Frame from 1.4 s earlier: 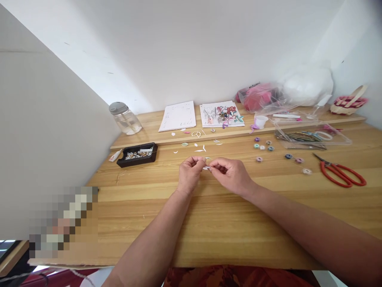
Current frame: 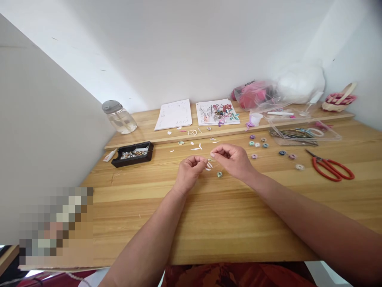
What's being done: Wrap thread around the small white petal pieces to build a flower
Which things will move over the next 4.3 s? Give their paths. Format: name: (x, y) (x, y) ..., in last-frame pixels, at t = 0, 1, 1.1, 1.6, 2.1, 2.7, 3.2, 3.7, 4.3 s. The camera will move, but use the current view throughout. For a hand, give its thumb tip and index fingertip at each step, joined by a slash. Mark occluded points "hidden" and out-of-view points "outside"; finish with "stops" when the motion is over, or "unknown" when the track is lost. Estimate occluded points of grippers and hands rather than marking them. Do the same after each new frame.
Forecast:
right hand: (213, 154)/(212, 156) (211, 153)/(212, 155) (209, 155)/(211, 156) (209, 162)/(207, 164) (207, 158)/(210, 160) (212, 157)/(210, 159) (204, 165)/(206, 167) (213, 155)/(212, 157) (207, 164)/(204, 167)

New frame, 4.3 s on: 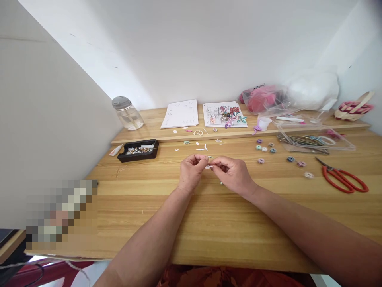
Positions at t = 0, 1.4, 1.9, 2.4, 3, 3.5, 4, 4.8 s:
right hand: (213, 166)/(210, 168) (217, 156)/(218, 158) (215, 165)/(212, 168) (214, 158)/(215, 161) (219, 156)/(217, 158) (210, 163)/(211, 167) (219, 156)/(217, 158) (218, 159)/(216, 161)

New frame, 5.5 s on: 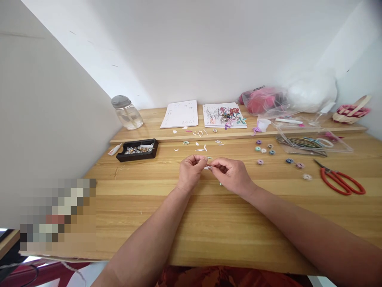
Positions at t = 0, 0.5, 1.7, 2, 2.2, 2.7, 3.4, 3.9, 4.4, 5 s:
right hand: (212, 166)/(211, 170) (216, 157)/(216, 160) (211, 160)/(215, 162) (211, 166)/(210, 169) (216, 162)/(214, 164) (209, 162)/(212, 165) (216, 156)/(217, 159) (214, 165)/(211, 167) (213, 159)/(215, 161) (218, 158)/(216, 159)

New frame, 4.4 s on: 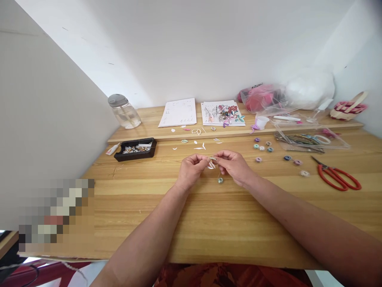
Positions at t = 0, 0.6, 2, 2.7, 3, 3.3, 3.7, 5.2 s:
white petal piece on wire, wrapped with thread: (211, 159) (212, 160) (208, 161) (207, 160) (211, 161) (213, 162) (209, 159) (202, 162)
left hand: (212, 158)/(209, 162) (212, 160)/(209, 163) (209, 158)/(207, 160) (208, 156)/(205, 160) (212, 160)/(209, 163) (214, 161)/(212, 164) (208, 157)/(206, 160) (203, 159)/(201, 159)
right hand: (211, 158)/(214, 160) (216, 156)/(214, 158) (212, 164)/(210, 167) (206, 166)/(209, 168) (215, 160)/(214, 162) (215, 156)/(216, 157) (209, 161)/(213, 164) (208, 168)/(206, 169)

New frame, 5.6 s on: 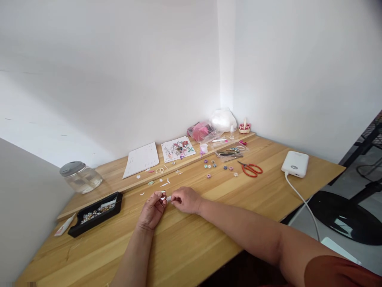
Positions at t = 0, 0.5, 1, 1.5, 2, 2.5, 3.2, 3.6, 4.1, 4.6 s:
white petal piece on wire, wrapped with thread: (163, 196) (161, 195) (158, 194) (159, 195) (158, 194) (155, 193) (142, 198) (79, 211) (66, 220) (53, 228)
light green thread bobbin: hidden hidden hidden (206, 189) (206, 190) (205, 190) hidden hidden (212, 188) (215, 192)
left hand: (162, 194)/(162, 194) (159, 193)/(158, 192) (157, 192)/(156, 192) (158, 192)/(155, 192) (157, 192)/(155, 191) (155, 191)/(154, 190) (141, 194)/(136, 196) (82, 213)/(72, 214) unknown
right hand: (174, 202)/(172, 203) (181, 197)/(178, 198) (183, 200)/(182, 198) (205, 191)/(204, 191) (200, 193)/(205, 185) (205, 190)/(204, 189) (205, 189)/(203, 189) (206, 188)/(204, 189) (206, 193)/(208, 187) (216, 192)/(213, 190)

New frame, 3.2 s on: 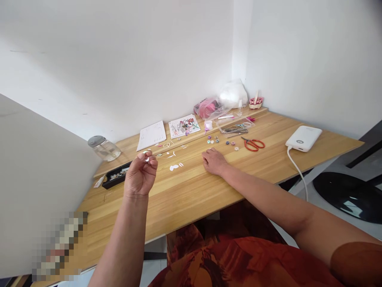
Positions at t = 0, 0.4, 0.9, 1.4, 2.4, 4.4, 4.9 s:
white petal piece on wire, wrapped with thread: (147, 158) (102, 161) (95, 167) (88, 172) (164, 162) stops
light green thread bobbin: hidden hidden (212, 160) (214, 162) (221, 153) stops
left hand: (145, 155)/(142, 156) (104, 162)/(98, 164) unknown
right hand: (206, 160)/(204, 160) (207, 159)/(205, 160) (206, 163)/(208, 159) (215, 163)/(212, 161) unknown

